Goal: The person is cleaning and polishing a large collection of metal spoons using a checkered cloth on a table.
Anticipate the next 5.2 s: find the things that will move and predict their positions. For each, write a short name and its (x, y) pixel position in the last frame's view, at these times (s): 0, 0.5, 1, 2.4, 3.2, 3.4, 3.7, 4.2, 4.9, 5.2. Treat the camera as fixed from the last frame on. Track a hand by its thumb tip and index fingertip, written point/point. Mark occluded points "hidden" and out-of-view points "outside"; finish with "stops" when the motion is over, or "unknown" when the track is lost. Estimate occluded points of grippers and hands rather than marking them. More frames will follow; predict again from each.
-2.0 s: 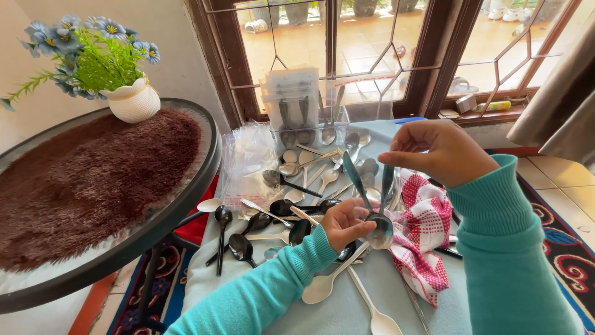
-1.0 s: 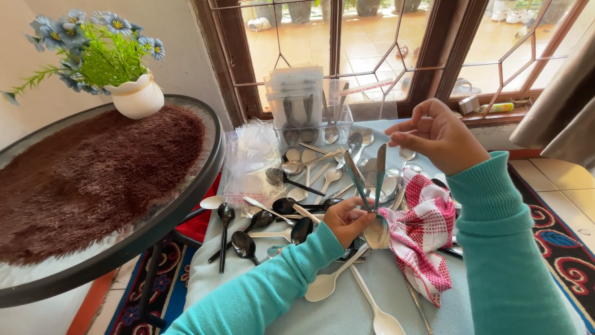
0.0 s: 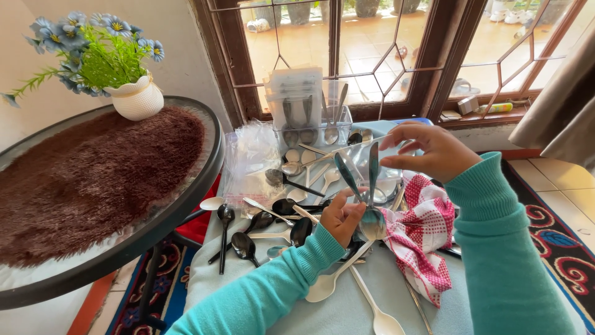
clear plastic bag with two metal spoons: (364, 189) (360, 187) (391, 112) (343, 113) (335, 110) stops
red and white checkered cloth: (422, 233) (422, 233) (422, 233) (422, 233) (411, 234) (418, 215) (424, 213) (486, 206) (488, 218) (462, 217)
left hand: (363, 204)/(366, 190) (358, 200)/(362, 196) (377, 215)/(368, 200) (386, 226)/(385, 207) (376, 224)/(375, 212) (376, 219)/(374, 211) (375, 223)/(377, 203) (371, 220)/(378, 218) (398, 202)/(397, 194) (366, 197)/(367, 182)
right hand: (382, 164)/(380, 147) (371, 173)/(371, 165) (407, 110)/(412, 106) (342, 99)/(349, 94) (380, 208)/(384, 192) (378, 248)/(383, 221) (394, 224)/(403, 216) (572, 166)/(555, 153) (540, 170)/(519, 183) (488, 175)/(481, 189)

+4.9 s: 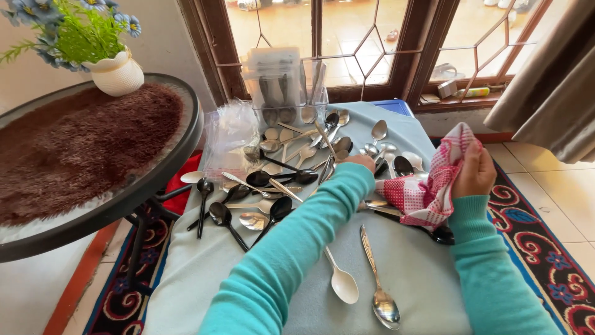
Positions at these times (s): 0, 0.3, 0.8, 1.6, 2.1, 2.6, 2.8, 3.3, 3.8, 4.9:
red and white checkered cloth: (432, 186) (415, 187) (379, 209) (364, 183) (364, 181) (352, 192) (355, 200) (377, 181) (367, 198) (389, 212)
pair of metal spoons: hidden (348, 168) (292, 176) (338, 211) (339, 209) (335, 204) (334, 214) (315, 211) (326, 227) (337, 248)
left hand: (364, 176)/(365, 169) (333, 170)/(336, 157) (308, 197)/(300, 183) (318, 220)/(323, 223) (330, 221)/(322, 221) (324, 220)/(319, 221) (332, 232)/(323, 233) (321, 212)/(327, 217) (333, 227)/(325, 235) (346, 250)/(333, 251)
right hand: (476, 143)/(460, 156) (437, 149)/(432, 162) (368, 182)/(373, 177) (348, 173)/(352, 156) (377, 165)/(368, 164) (339, 214)/(349, 163) (336, 198)/(340, 179) (380, 165)/(403, 162) (336, 202)/(324, 171) (359, 179)/(356, 180)

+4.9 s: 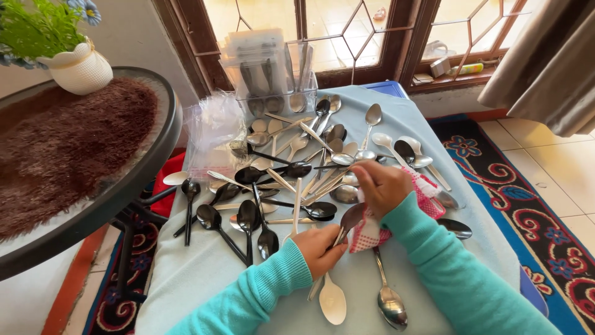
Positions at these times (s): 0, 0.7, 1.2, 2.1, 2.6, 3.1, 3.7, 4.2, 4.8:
red and white checkered cloth: (395, 207) (391, 193) (389, 194) (384, 204) (377, 212) (369, 219) (381, 223) (383, 205) (388, 212)
pair of metal spoons: (337, 244) (337, 251) (332, 255) (343, 237) (334, 220) (329, 241) (341, 245) (343, 242) (346, 239)
left hand: (346, 246)/(333, 247) (347, 251)/(344, 237) (343, 248)/(343, 256) (348, 244)/(339, 252) (340, 228)/(338, 237) (339, 237)/(345, 233) (348, 251)/(347, 247) (348, 252)/(341, 258) (347, 246)/(350, 245)
right hand: (357, 169)/(353, 170) (329, 218)/(315, 191) (324, 221)/(314, 205) (406, 151)/(394, 149) (412, 146)/(370, 157) (373, 196)/(341, 190) (346, 188)/(339, 180) (323, 218)/(323, 213) (351, 172)/(363, 179)

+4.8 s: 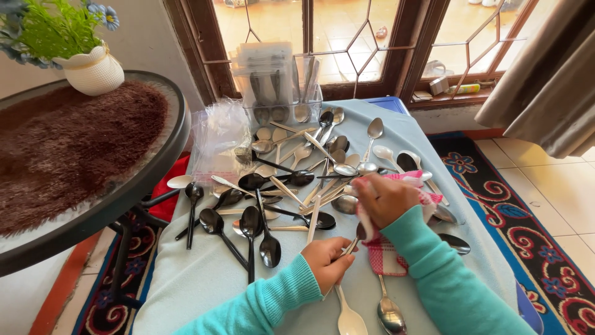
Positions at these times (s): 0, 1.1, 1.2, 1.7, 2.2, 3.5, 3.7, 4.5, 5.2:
red and white checkered cloth: (392, 223) (360, 189) (344, 196) (348, 188) (360, 180) (360, 187) (360, 200) (357, 196) (356, 192)
pair of metal spoons: (350, 248) (318, 219) (315, 254) (318, 246) (320, 235) (327, 225) (329, 222) (331, 219) (318, 209)
left hand: (351, 256)/(353, 255) (328, 225)/(327, 223) (328, 224)/(329, 221) (321, 222)/(323, 242) (327, 225)/(325, 237) (333, 228)/(324, 241) (330, 228)/(333, 239) (330, 222)/(331, 241) (318, 214)/(325, 235)
right hand: (357, 183)/(368, 190) (353, 255)/(337, 206) (323, 283)/(298, 234) (317, 248)/(298, 206) (332, 225)/(320, 183) (377, 177)/(375, 157) (380, 173)/(352, 167) (392, 176)/(362, 157) (359, 229)/(368, 167)

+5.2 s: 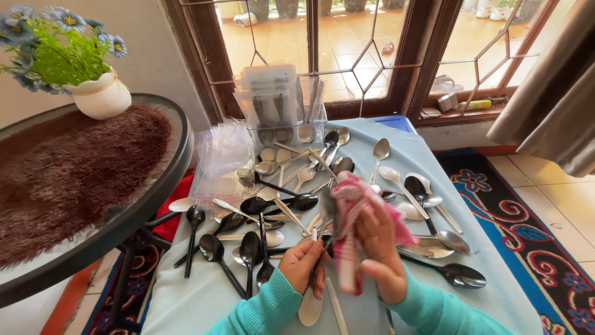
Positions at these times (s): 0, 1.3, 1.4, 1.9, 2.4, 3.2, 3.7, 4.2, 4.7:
red and white checkered cloth: (358, 223) (353, 214) (353, 214) (350, 217) (345, 220) (344, 220) (351, 217) (352, 215) (363, 213)
pair of metal spoons: (321, 234) (314, 246) (314, 247) (315, 257) (312, 268) (315, 276) (319, 253) (321, 253) (325, 243)
left hand: (320, 240)/(328, 262) (318, 238)/(325, 259) (318, 238)/(325, 258) (323, 241)/(328, 262) (326, 243)/(331, 260) (328, 248)/(336, 254) (333, 252)/(332, 262) (334, 251)/(340, 242) (330, 252)/(341, 238)
right hand: (360, 264)/(370, 197) (338, 247)/(327, 206) (335, 253)/(325, 211) (332, 272)/(314, 229) (323, 289)/(305, 245) (321, 290)/(303, 248) (327, 255)/(318, 216) (326, 254)/(317, 216) (371, 215)/(372, 179)

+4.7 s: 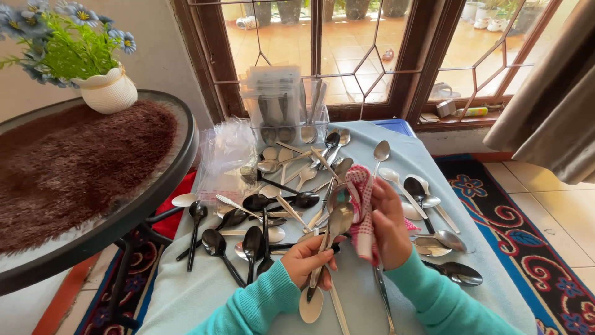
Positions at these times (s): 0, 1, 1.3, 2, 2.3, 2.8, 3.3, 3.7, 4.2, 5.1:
red and white checkered cloth: (364, 212) (356, 229) (358, 226) (352, 214) (347, 221) (346, 220) (345, 220) (353, 215) stops
pair of metal spoons: (326, 242) (326, 241) (323, 239) (313, 253) (314, 266) (315, 268) (313, 272) (313, 262) (314, 254) (312, 249)
left hand: (331, 251)/(342, 237) (328, 247)/(332, 249) (326, 244)/(333, 251) (323, 240)/(329, 244) (325, 246)/(324, 265) (325, 247)/(331, 255) (322, 252)/(330, 251) (325, 247)/(330, 249) (326, 244)/(325, 253) (323, 243)/(322, 250)
right hand: (373, 215)/(374, 179) (384, 212)/(359, 188) (390, 208)/(365, 186) (324, 257)/(326, 208) (325, 274)/(314, 229) (325, 272)/(312, 233) (326, 265)/(315, 233) (331, 248)/(325, 217) (330, 245)/(325, 218) (330, 244)/(324, 216)

